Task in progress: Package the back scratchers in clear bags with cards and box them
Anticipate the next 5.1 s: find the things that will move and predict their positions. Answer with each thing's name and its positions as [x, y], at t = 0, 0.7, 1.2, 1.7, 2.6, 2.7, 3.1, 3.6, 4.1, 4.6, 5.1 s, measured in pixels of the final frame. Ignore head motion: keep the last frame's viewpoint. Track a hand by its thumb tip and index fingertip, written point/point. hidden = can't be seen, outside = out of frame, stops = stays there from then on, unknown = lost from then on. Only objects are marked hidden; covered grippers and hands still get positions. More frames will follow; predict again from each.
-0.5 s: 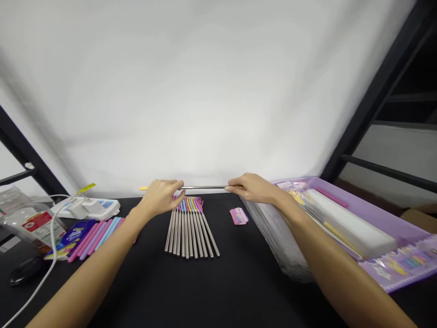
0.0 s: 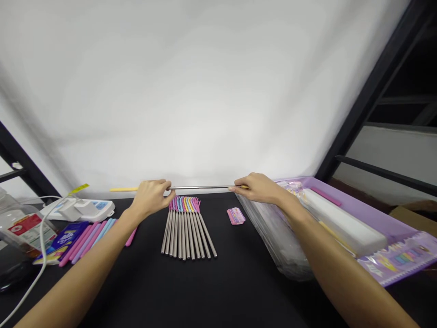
yellow telescopic back scratcher: [181, 189] [178, 191] [201, 193] [199, 190] [212, 196] [211, 199] [205, 200] [211, 202] [214, 202] [215, 204] [212, 201]
clear plastic bag: hidden hidden hidden hidden hidden hidden hidden hidden [273, 225] [274, 216] [245, 186]
left hand: [174, 190]/[169, 192] [200, 190]/[199, 187] [198, 192]/[199, 187] [189, 191]/[189, 189] [214, 197]/[209, 208] [212, 200]/[210, 205] [203, 203]/[201, 205] [209, 204]/[215, 200] [215, 204]/[219, 202] [217, 206]/[220, 206] [214, 203]/[216, 203]
right hand: [231, 188]/[249, 192] [230, 191]/[240, 193] [249, 190]/[251, 195] [237, 192]/[236, 197] [224, 195]/[225, 198] [222, 200]/[224, 201] [249, 204]/[248, 201] [256, 203]/[257, 196] [263, 205]/[264, 205] [259, 192]/[262, 195] [238, 182]/[241, 180]

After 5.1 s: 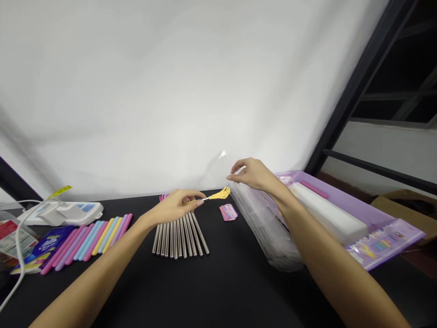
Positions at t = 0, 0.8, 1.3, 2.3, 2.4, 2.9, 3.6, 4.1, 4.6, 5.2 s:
yellow telescopic back scratcher: [203, 199] [200, 201] [200, 200] [196, 197] [199, 199] [196, 197] [199, 187] [203, 186] [219, 180] [225, 173]
clear plastic bag: [236, 182] [222, 164] [224, 180] [230, 169] [232, 171] [229, 174] [212, 180] [223, 171] [226, 174] [231, 169]
left hand: [204, 201]/[207, 201] [204, 202]/[206, 204] [202, 202]/[205, 204] [195, 198]/[199, 200] [198, 199]/[202, 201] [196, 200]/[199, 197] [199, 193]/[199, 183] [200, 194]/[206, 188] [203, 195]/[202, 193] [203, 197]/[202, 195]
right hand: [229, 178]/[232, 177] [221, 171]/[223, 169] [223, 165]/[224, 173] [224, 177]/[226, 172] [222, 177]/[226, 172] [217, 171]/[224, 177] [208, 178]/[208, 182] [213, 174]/[213, 178] [212, 176]/[211, 174] [211, 181]/[214, 175]

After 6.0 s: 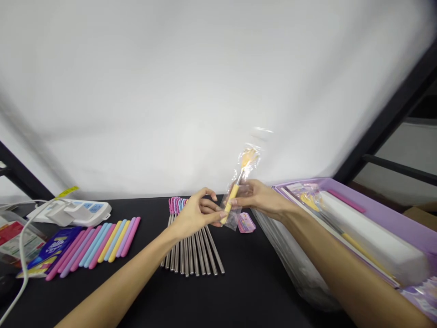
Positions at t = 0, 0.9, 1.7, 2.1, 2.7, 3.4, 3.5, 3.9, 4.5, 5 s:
yellow telescopic back scratcher: [237, 187] [214, 238] [225, 293] [226, 296] [227, 302] [223, 290] [222, 289] [220, 287] [218, 287] [222, 277]
clear plastic bag: [242, 179] [223, 249] [232, 287] [233, 293] [234, 299] [229, 282] [228, 280] [224, 281] [222, 284] [228, 273]
small pink label card: [246, 221] [246, 221] [246, 221] [247, 222] [251, 222] [229, 196] [227, 196] [225, 201] [222, 204] [221, 203]
left hand: [228, 212]/[219, 202] [204, 189]/[199, 175] [225, 221]/[221, 192] [226, 222]/[222, 194] [226, 224]/[222, 195] [228, 228]/[221, 187] [229, 229]/[220, 187] [229, 226]/[217, 182] [228, 222]/[217, 182] [227, 217]/[217, 184]
right hand: [231, 203]/[229, 193] [233, 243]/[224, 228] [252, 231]/[244, 213] [249, 230]/[247, 214] [248, 225]/[254, 224] [230, 193]/[232, 194] [228, 193]/[230, 192] [226, 200]/[225, 191] stops

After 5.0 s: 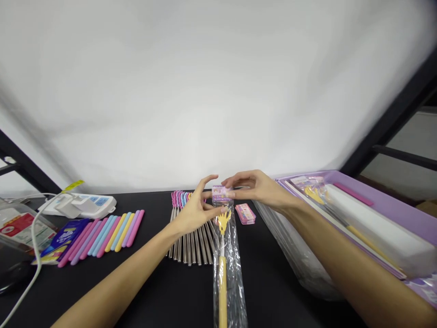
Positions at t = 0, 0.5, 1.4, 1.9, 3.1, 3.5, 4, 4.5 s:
yellow telescopic back scratcher: [223, 266] [222, 262] [324, 240] [371, 230] hidden hidden hidden hidden
clear plastic bag: [228, 262] [226, 257] [327, 239] [374, 230] hidden hidden hidden hidden
pink-claw telescopic back scratcher: [209, 231] [209, 231] [209, 231] [209, 231] [217, 227] [212, 215] [203, 194] [218, 163]
pink handle grip: [136, 228] [136, 228] [136, 228] [136, 228] [135, 232] [136, 232] [155, 225] [174, 201]
left hand: [228, 209]/[219, 177] [227, 204]/[219, 181] [299, 203]/[302, 197] [261, 189]/[261, 194] [138, 211]/[151, 206] [144, 216]/[152, 204] [160, 218]/[169, 208] [187, 195]/[189, 195]

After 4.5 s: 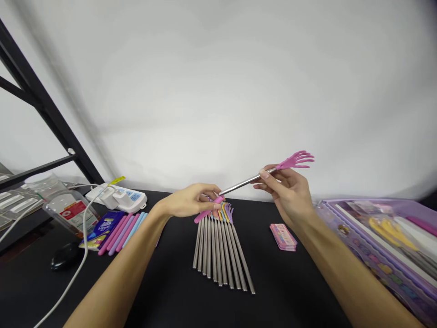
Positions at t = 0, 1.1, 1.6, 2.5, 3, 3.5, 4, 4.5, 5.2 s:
pink-claw telescopic back scratcher: [263, 176] [267, 183] [261, 191] [249, 201] [247, 206] [242, 197] [234, 189] [207, 183] [234, 186]
pink handle grip: [208, 210] [221, 192] [224, 198] [219, 199] [212, 200] [186, 192] [169, 180] [126, 168] [171, 179]
left hand: [225, 206]/[225, 205] [234, 192]/[235, 192] [239, 200]/[237, 201] [238, 201]/[229, 207] [245, 208]/[233, 210] [233, 198]/[234, 196] [228, 191]/[228, 187] [221, 183]/[219, 183] [219, 184]/[218, 184]
right hand: [262, 173]/[264, 174] [256, 180]/[264, 186] [248, 191]/[252, 195] [261, 203]/[283, 216] [257, 213]/[264, 222] [278, 203]/[302, 217] [297, 203]/[313, 220] [297, 207]/[291, 201] [297, 205]/[303, 203]

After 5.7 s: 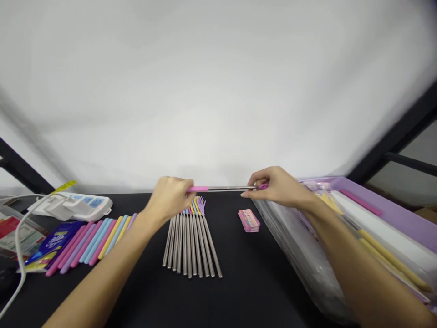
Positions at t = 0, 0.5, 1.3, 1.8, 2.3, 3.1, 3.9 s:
pink-claw telescopic back scratcher: [223, 189] [209, 185] [173, 176] [168, 182] [197, 189] [223, 200] [230, 201]
pink handle grip: [191, 189] [165, 183] [84, 166] [72, 178] [144, 189] [199, 200] [207, 203]
left hand: [191, 191]/[188, 195] [191, 188]/[193, 183] [180, 175]/[178, 177] [193, 181]/[190, 184] [195, 187]/[192, 189] [219, 203]/[218, 201] [221, 206]/[222, 205]
right hand: [242, 197]/[251, 194] [243, 193]/[244, 197] [250, 194]/[252, 198] [245, 196]/[251, 192] [245, 198]/[255, 195] [231, 214]/[239, 209] [291, 208]/[296, 213]

